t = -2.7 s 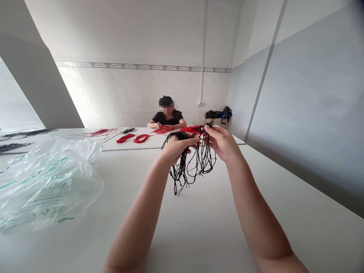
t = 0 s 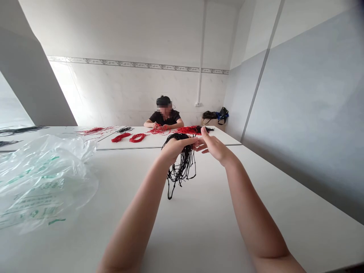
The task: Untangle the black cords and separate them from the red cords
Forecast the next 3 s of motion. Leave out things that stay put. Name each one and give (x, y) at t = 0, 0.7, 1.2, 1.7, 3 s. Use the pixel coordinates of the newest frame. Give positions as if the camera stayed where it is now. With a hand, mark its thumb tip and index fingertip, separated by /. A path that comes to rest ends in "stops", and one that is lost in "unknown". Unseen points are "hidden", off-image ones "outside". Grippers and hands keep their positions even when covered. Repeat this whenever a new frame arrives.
left hand: (198, 139)/(195, 144) (185, 137)/(189, 138) (187, 138)/(191, 137) (197, 173)/(198, 158) (177, 138)/(182, 140)
right hand: (202, 127)/(192, 148) (196, 135)/(189, 146) (201, 136)/(194, 143) (190, 148)/(195, 154) (193, 152)/(193, 154)

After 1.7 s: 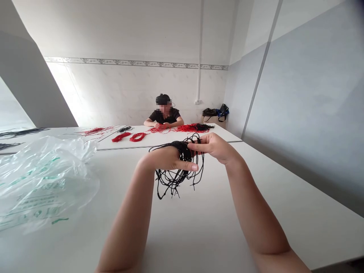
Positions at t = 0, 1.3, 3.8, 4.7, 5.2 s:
bundle of black cords: (181, 161) (184, 162) (191, 159) (189, 160) (196, 160)
left hand: (195, 171)/(196, 156) (175, 136)/(180, 138) (187, 139)/(189, 149) (184, 138)/(189, 130) (182, 129)/(195, 138)
right hand: (187, 147)/(193, 152) (191, 150)/(191, 153) (188, 147)/(186, 142) (189, 146)/(189, 148) (193, 138)/(192, 142)

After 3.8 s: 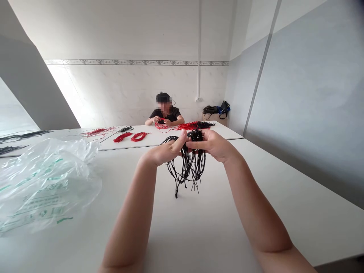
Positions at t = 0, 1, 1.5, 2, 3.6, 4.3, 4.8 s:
bundle of black cords: (191, 157) (189, 158) (195, 159) (192, 159) (191, 161) (201, 155) (195, 161)
left hand: (186, 137)/(189, 147) (183, 136)/(189, 128) (180, 128)/(195, 136) (188, 138)/(184, 155) (208, 161)/(195, 162) (201, 164)/(199, 136) (193, 156)/(189, 162)
right hand: (187, 146)/(185, 140) (188, 144)/(188, 146) (192, 136)/(191, 140) (184, 149)/(185, 145) (183, 153)/(186, 145) (195, 150)/(193, 145) (201, 159)/(201, 157)

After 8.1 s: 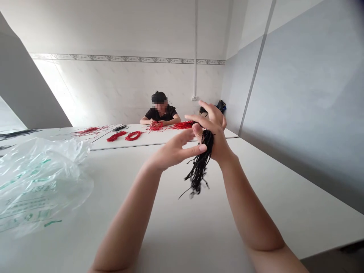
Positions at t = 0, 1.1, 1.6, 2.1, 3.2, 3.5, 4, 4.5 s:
bundle of black cords: (201, 161) (192, 170) (209, 188) (204, 191) (197, 146) (198, 158) (196, 193) (196, 154)
left hand: (206, 145)/(206, 136) (216, 154)/(206, 171) (216, 150)/(228, 167) (212, 179)/(226, 203) (200, 158)/(187, 131) (208, 164)/(206, 176) (208, 171)/(218, 193) (176, 154)/(204, 164)
right hand: (192, 124)/(186, 122) (195, 120)/(199, 128) (187, 214)/(182, 219) (211, 114)/(195, 150) (193, 122)/(195, 137) (203, 110)/(199, 133) (203, 123)/(191, 152) (234, 101)/(223, 125)

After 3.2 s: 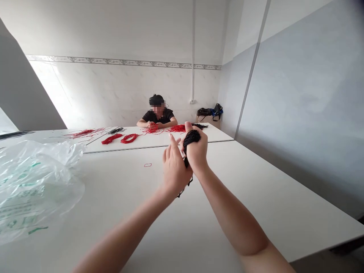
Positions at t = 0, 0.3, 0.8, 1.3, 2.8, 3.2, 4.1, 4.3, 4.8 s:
bundle of black cords: (189, 150) (187, 162) (185, 198) (185, 158) (196, 152) (208, 147) (230, 149) (225, 146) (218, 155)
left hand: (193, 162)/(179, 136) (197, 169)/(195, 180) (199, 176)/(209, 197) (166, 159)/(194, 169) (188, 167)/(183, 170) (171, 166)/(160, 172) unknown
right hand: (184, 127)/(187, 141) (192, 116)/(188, 138) (192, 129)/(181, 156) (221, 108)/(213, 130) (217, 106)/(214, 128) (239, 103)/(234, 125) (253, 103)/(256, 123) (251, 104)/(245, 124) (232, 107)/(233, 126)

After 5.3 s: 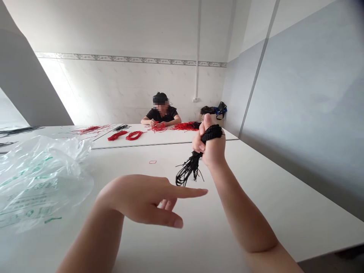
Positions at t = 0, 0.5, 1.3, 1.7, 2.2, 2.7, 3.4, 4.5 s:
bundle of black cords: (197, 154) (188, 155) (163, 160) (159, 144) (184, 144) (175, 157) (192, 140) (204, 134)
left hand: (183, 221)/(199, 191) (181, 150)/(193, 181) (163, 136)/(159, 133) (157, 130)/(154, 131) (180, 144)/(181, 143) (183, 154)/(179, 157) (188, 161)/(182, 126) (190, 142)/(188, 156)
right hand: (210, 112)/(204, 135) (191, 137)/(191, 164) (145, 186)/(151, 127) (173, 149)/(183, 130) (186, 130)/(190, 126) (171, 163)/(169, 153) (195, 142)/(189, 126) (201, 130)/(198, 117)

